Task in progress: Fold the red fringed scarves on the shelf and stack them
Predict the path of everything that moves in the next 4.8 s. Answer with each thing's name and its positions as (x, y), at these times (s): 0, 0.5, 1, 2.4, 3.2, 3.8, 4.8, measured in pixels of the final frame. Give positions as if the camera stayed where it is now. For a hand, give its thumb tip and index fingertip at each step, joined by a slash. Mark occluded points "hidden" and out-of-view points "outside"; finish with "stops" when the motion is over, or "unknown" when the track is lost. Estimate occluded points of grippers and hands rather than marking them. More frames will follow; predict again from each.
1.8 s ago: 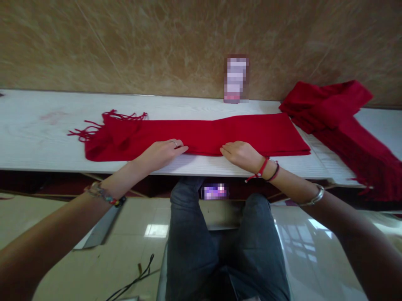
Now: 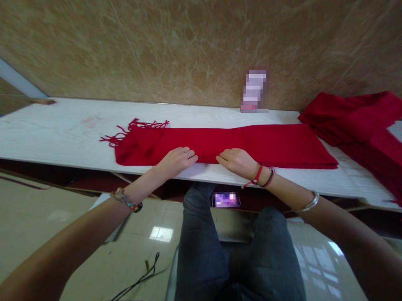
left hand: (190, 157)/(192, 160) (179, 158)/(187, 158) (161, 154)/(170, 156) (118, 154)/(114, 125) (118, 158)/(137, 152) (118, 154)/(124, 160) (112, 158)/(124, 159)
right hand: (221, 160)/(221, 162) (219, 162)/(218, 163) (207, 165)/(199, 164) (207, 163)/(200, 163) (203, 163)/(195, 162) (180, 161)/(182, 162) (164, 151)/(163, 152)

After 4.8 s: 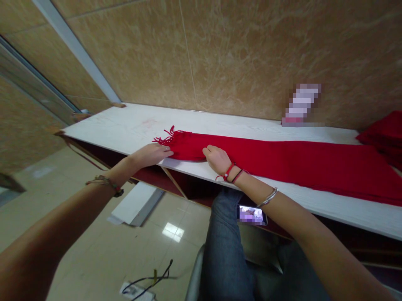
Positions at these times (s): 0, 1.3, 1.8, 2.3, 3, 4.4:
left hand: (164, 154)/(172, 156) (162, 140)/(165, 142) (167, 151)/(176, 146) (179, 141)/(176, 135) (202, 139)/(200, 132) (239, 139)/(240, 139)
right hand: (207, 154)/(204, 155) (202, 159)/(200, 161) (207, 153)/(204, 145) (218, 154)/(217, 143) (306, 155)/(304, 146) (234, 166)/(232, 168)

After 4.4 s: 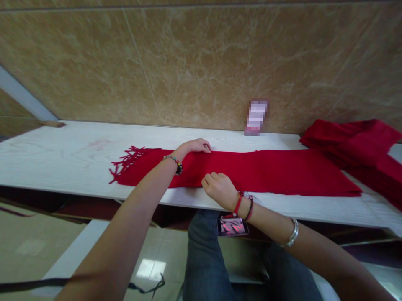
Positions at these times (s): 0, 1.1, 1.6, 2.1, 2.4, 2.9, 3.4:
red fringed scarf: (229, 169) (226, 170) (264, 152) (289, 172) (293, 170) (251, 165) (251, 163)
left hand: (209, 153)/(211, 153) (202, 150)/(203, 148) (264, 107)/(266, 105) (308, 154)/(305, 144) (278, 163)/(280, 153) (237, 159)/(243, 157) (235, 181)/(236, 163)
right hand: (206, 184)/(205, 187) (197, 182)/(198, 184) (313, 141)/(300, 134) (352, 186)/(332, 171) (316, 162)/(306, 150) (266, 162)/(263, 153) (274, 158)/(271, 150)

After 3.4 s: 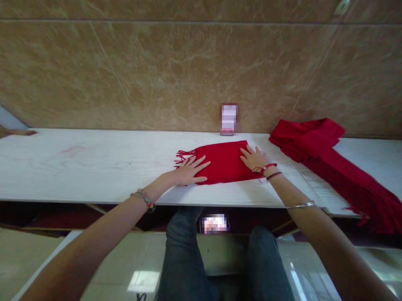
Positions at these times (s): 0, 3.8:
red fringed scarf: (221, 162) (192, 165)
left hand: (206, 180)/(209, 163) (170, 156)/(174, 147)
right hand: (242, 156)/(241, 150) (262, 149)/(257, 145)

